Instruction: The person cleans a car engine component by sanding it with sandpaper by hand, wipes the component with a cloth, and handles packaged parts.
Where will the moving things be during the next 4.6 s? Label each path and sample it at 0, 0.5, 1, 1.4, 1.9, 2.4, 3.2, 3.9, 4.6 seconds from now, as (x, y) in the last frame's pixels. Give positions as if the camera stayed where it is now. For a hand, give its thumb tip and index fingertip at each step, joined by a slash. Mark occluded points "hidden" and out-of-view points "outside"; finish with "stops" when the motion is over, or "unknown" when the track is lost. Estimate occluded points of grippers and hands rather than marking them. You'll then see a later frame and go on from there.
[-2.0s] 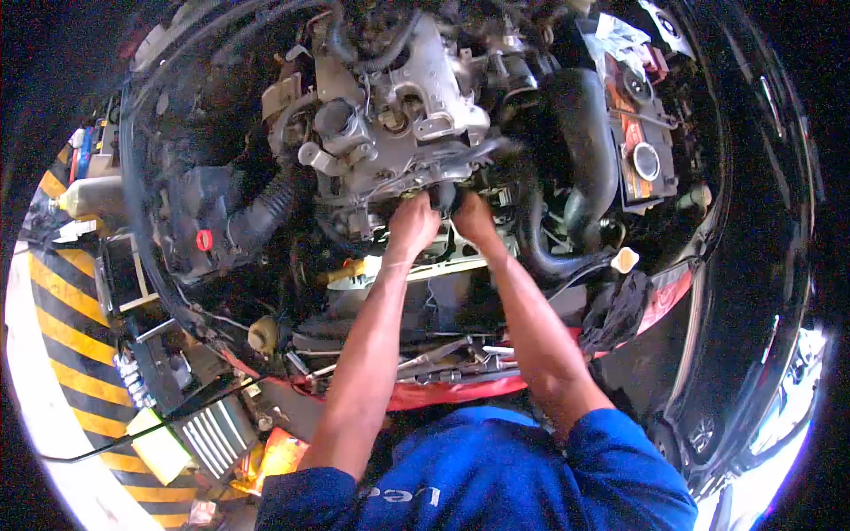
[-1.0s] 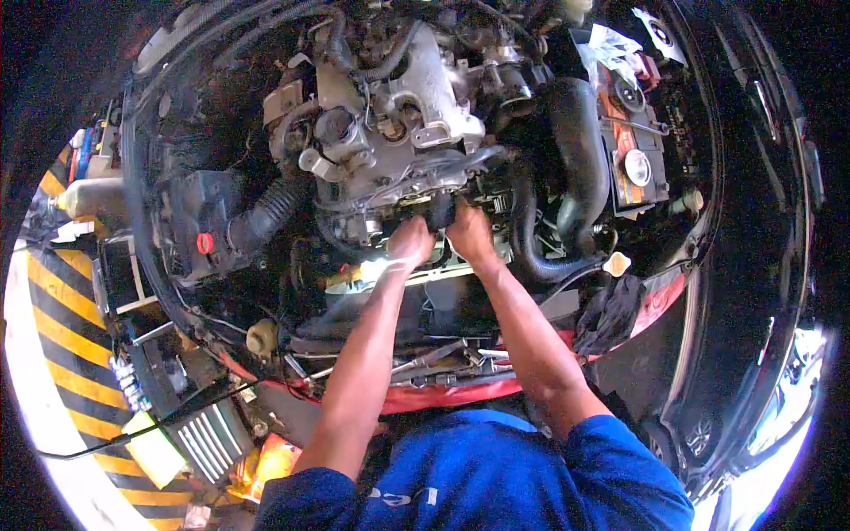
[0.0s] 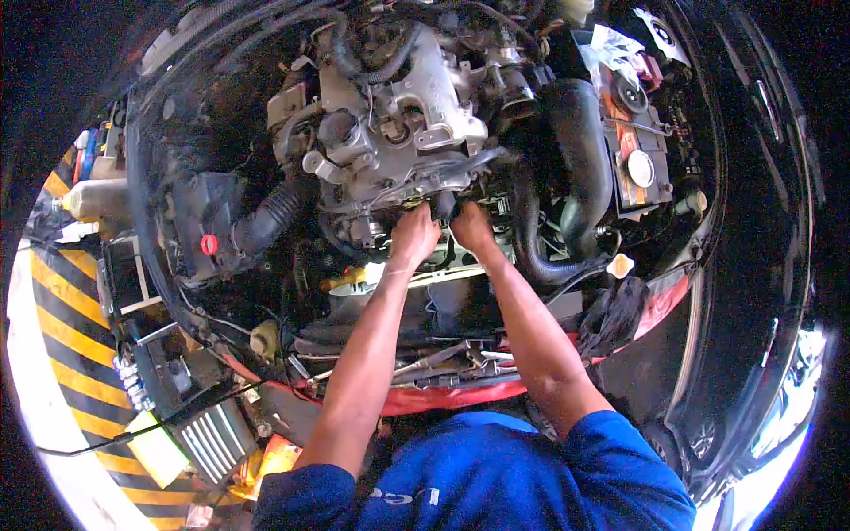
dark gray sandpaper strip: (444, 206) (444, 206) (445, 210) (434, 225) (435, 230) (452, 227) (452, 212) stops
left hand: (433, 226)/(425, 221) (434, 223)/(426, 219) (433, 228)/(425, 223) (423, 247)/(410, 230) (433, 244)/(411, 222) (434, 229)/(421, 221) (438, 211)/(429, 213) stops
right hand: (454, 216)/(456, 212) (450, 216)/(449, 211) (454, 215)/(458, 208) (456, 246)/(458, 241) (448, 255)/(452, 247) (467, 226)/(468, 217) (458, 211)/(453, 205) (450, 211)/(454, 203) (458, 215)/(459, 211)

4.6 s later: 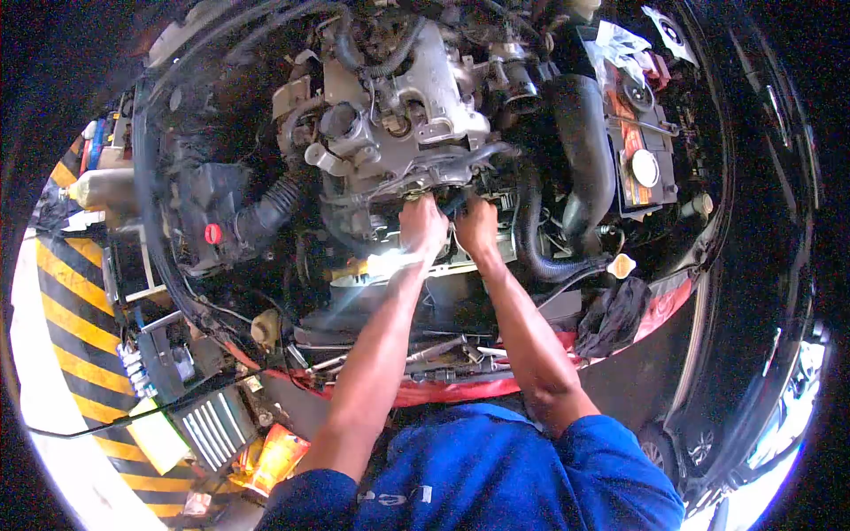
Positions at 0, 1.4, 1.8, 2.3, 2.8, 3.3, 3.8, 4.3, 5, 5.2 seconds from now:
dark gray sandpaper strip: (452, 202) (452, 203) (454, 199) (455, 202) (451, 204) (451, 204) (450, 201) (454, 201) (446, 233) (439, 243)
left hand: (435, 208)/(431, 209) (436, 212)/(431, 210) (440, 210)/(436, 212) (438, 209)/(433, 211) (438, 209)/(433, 211) (438, 209)/(432, 209) (435, 208)/(431, 209) (440, 215)/(435, 215) (425, 235)/(420, 226) (407, 240)/(416, 235)
right hand: (459, 209)/(460, 205) (461, 214)/(462, 205) (457, 202)/(459, 198) (457, 208)/(458, 199) (464, 209)/(462, 197) (461, 210)/(463, 201) (455, 209)/(459, 202) (454, 204)/(460, 202) (470, 240)/(470, 233) (469, 247)/(461, 233)

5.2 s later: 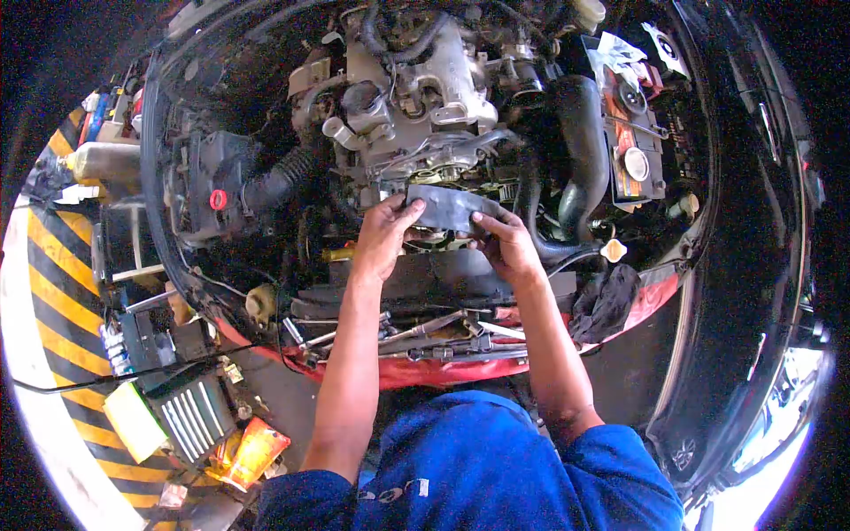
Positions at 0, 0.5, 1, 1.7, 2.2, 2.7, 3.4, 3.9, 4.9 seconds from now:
dark gray sandpaper strip: (452, 210) (447, 243) (449, 244) (451, 234) (453, 184) stops
left hand: (423, 203)/(430, 201) (408, 253)/(419, 242) (413, 262)/(426, 258) (418, 251)/(425, 217) (432, 200)/(425, 178) (436, 202)/(434, 199) (442, 211)/(431, 203) (435, 203)/(429, 193) (441, 191)/(434, 187)
right hand: (479, 216)/(470, 205) (506, 252)/(485, 206) (505, 249)/(505, 192) (478, 224)/(490, 202) (481, 193)/(483, 176) (468, 192)/(470, 186) (466, 198)/(468, 176) (462, 199)/(465, 182) (454, 195)/(449, 191)

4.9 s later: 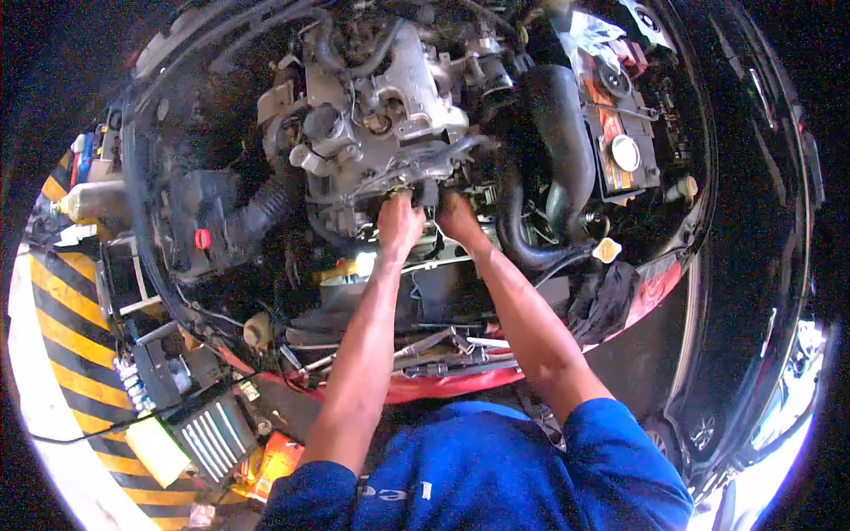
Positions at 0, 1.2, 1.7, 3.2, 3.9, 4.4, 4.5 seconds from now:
dark gray sandpaper strip: (426, 194) (445, 231) (564, 374) hidden hidden hidden hidden
black cloth rag: (602, 301) (602, 301) (602, 301) (484, 364) (474, 199) (459, 186) (455, 187)
left hand: (418, 207)/(411, 202) (431, 262)/(417, 242) (389, 390)/(384, 373) (420, 420)/(440, 395) (335, 297)/(322, 292) (328, 292)/(322, 284) (328, 291)/(322, 283)
right hand: (432, 208)/(426, 205) (473, 247)/(480, 231) (549, 385)/(549, 387) (449, 446)/(445, 425) (444, 256)/(459, 225) (441, 213)/(451, 194) (439, 213)/(448, 197)

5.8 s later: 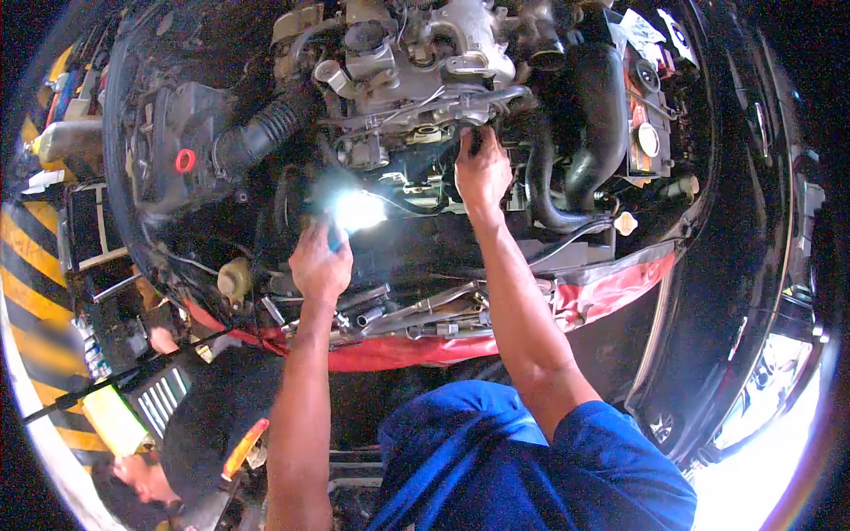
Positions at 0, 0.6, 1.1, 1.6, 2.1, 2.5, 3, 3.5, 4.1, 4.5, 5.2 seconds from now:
black cloth rag: (452, 157) (440, 153) (436, 166) (428, 143) (466, 153) (453, 137) (452, 165) (609, 265) stops
left hand: (338, 226)/(328, 215) (345, 225)/(338, 219) (348, 225)/(342, 221) (351, 225)/(342, 219) (345, 228)/(333, 224) (342, 228)/(334, 228) (340, 231)/(331, 229) (340, 233)/(330, 231) (357, 235)/(347, 228) (361, 236)/(350, 226) (362, 249)/(350, 227)
right hand: (469, 134)/(480, 134) (470, 138)/(474, 141) (474, 138)/(470, 136) (457, 139)/(445, 137) (527, 147)/(509, 139) (461, 137)/(478, 139) (485, 140)/(483, 138) (615, 280)/(633, 264) (654, 236)/(673, 231) (661, 241)/(670, 234) (658, 237)/(664, 225)

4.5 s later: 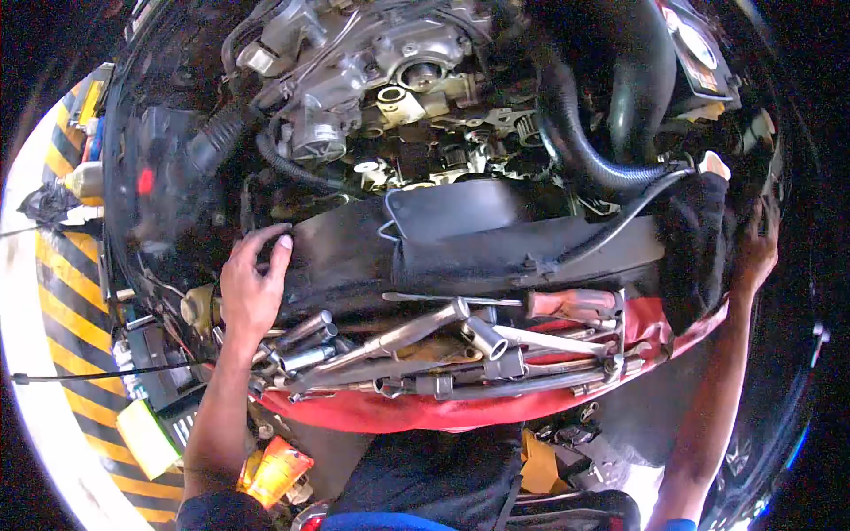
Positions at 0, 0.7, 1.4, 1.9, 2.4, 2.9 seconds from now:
left hand: (285, 242)/(279, 230) (283, 258)/(268, 230) (277, 253)/(262, 225) (267, 135)/(269, 122) unknown
right hand: (759, 205)/(766, 194) (750, 206)/(753, 186) (740, 194)/(752, 173) (757, 192)/(772, 170) (762, 193)/(777, 172) (777, 204)/(788, 186)

